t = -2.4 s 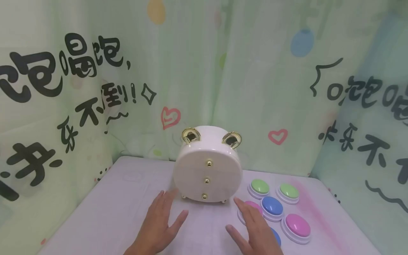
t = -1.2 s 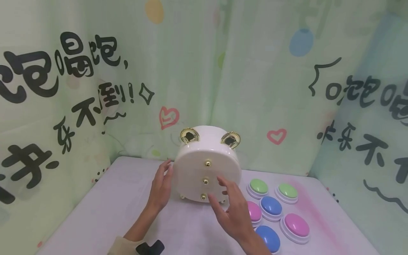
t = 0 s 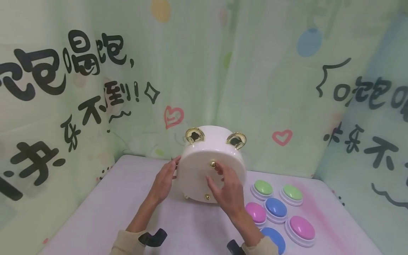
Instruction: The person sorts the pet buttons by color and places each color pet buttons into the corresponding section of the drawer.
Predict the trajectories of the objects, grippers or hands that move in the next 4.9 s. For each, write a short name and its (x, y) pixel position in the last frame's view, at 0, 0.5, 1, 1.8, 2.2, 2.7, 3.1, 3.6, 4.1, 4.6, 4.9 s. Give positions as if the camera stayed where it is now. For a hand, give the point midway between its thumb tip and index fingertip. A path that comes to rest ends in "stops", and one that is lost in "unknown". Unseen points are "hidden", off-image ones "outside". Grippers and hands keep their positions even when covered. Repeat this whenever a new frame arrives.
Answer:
white top drawer with gold knob: (212, 161) (212, 161) (213, 164) (212, 172) (212, 175) stops
right hand: (216, 168) (217, 164) (217, 168) (218, 180) (216, 185) (220, 183) (245, 171) (269, 164) (265, 171) (263, 178) (263, 180)

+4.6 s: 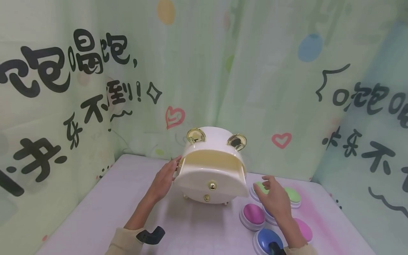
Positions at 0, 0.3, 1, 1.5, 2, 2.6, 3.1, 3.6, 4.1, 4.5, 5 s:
green pet button: (260, 189) (260, 189) (260, 189) (259, 188) (259, 189) (259, 189) (260, 189) (263, 185) (263, 180) (264, 176) (265, 170)
right hand: (263, 180) (263, 182) (266, 184) (266, 187) (264, 189) (265, 189) (266, 189) (269, 184) (271, 179) (273, 176) (274, 171)

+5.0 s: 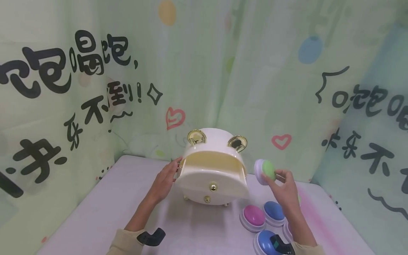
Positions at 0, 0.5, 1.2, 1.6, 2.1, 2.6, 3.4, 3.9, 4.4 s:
green pet button: (265, 171) (264, 168) (259, 167) (254, 168) (250, 167) (247, 166) (226, 172) stops
right hand: (274, 172) (273, 169) (268, 171) (262, 172) (258, 170) (254, 170) (247, 170) (254, 167) (268, 164)

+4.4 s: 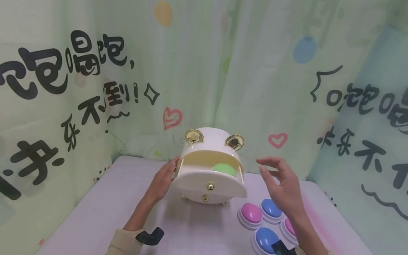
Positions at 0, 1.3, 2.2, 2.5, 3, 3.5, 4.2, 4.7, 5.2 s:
right hand: (264, 163) (268, 176) (270, 180) (273, 180) (278, 180) (282, 181) (289, 183) (291, 184) (293, 186)

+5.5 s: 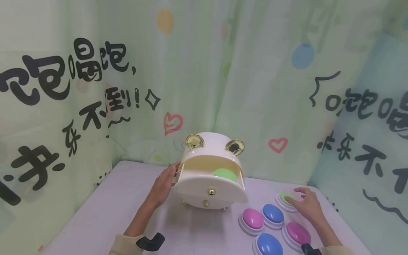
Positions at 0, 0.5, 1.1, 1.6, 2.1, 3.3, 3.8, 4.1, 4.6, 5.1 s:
green pet button: (288, 200) (288, 200) (287, 199) (287, 199) (287, 199) (287, 200) (288, 200) (293, 194) (297, 189) (298, 190)
right hand: (294, 191) (293, 192) (293, 194) (292, 196) (291, 196) (292, 197) (292, 196) (297, 190) (304, 187) (305, 189)

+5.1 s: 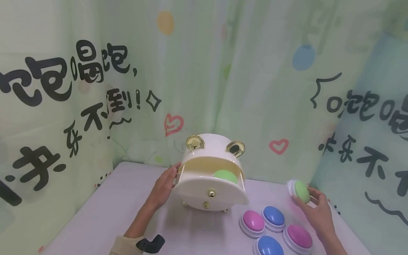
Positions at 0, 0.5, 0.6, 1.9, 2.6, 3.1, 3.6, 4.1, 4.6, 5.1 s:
green pet button: (298, 192) (295, 190) (294, 189) (272, 180) (253, 176) (245, 172) (238, 172) (232, 173) (223, 170) (197, 171)
right hand: (307, 190) (302, 188) (302, 188) (278, 181) (259, 176) (250, 172) (244, 171) (242, 172) (234, 170) (232, 169)

